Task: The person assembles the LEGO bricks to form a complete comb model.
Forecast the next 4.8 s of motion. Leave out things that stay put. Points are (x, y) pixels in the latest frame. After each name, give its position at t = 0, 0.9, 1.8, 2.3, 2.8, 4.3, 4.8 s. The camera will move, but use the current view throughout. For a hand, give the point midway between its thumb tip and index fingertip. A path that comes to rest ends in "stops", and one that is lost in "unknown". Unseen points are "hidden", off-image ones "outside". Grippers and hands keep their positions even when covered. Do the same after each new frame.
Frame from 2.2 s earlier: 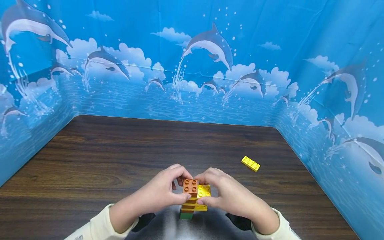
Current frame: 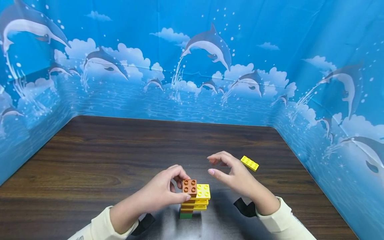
flat yellow 2x4 LEGO plate: (250, 163) (250, 163) (250, 163) (250, 162) (250, 162) (224, 155) (215, 161)
right hand: (204, 166) (230, 153) (243, 157) (244, 162) (245, 163) (216, 155) (208, 162)

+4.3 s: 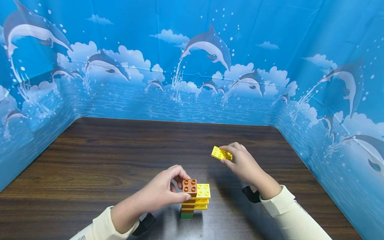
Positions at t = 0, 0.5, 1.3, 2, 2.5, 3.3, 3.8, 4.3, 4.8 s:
flat yellow 2x4 LEGO plate: (222, 155) (213, 160) (202, 178) (198, 183) stops
right hand: (216, 155) (208, 161) (195, 179) (191, 184) (190, 185) (191, 185) (194, 186) stops

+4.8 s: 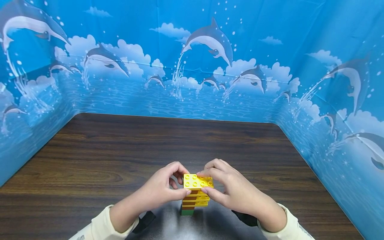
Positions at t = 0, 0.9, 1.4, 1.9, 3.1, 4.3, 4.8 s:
orange, yellow and green LEGO comb assembly: (193, 197) (193, 197) (193, 197) (193, 197) (192, 183) (191, 169) (191, 168)
flat yellow 2x4 LEGO plate: (198, 181) (198, 182) (198, 181) (198, 181) (198, 163) (193, 143) (194, 145)
left hand: (185, 184) (183, 191) (182, 196) (182, 198) (181, 183) (181, 168) (182, 167)
right hand: (195, 184) (206, 183) (202, 193) (200, 199) (197, 186) (198, 168) (199, 167)

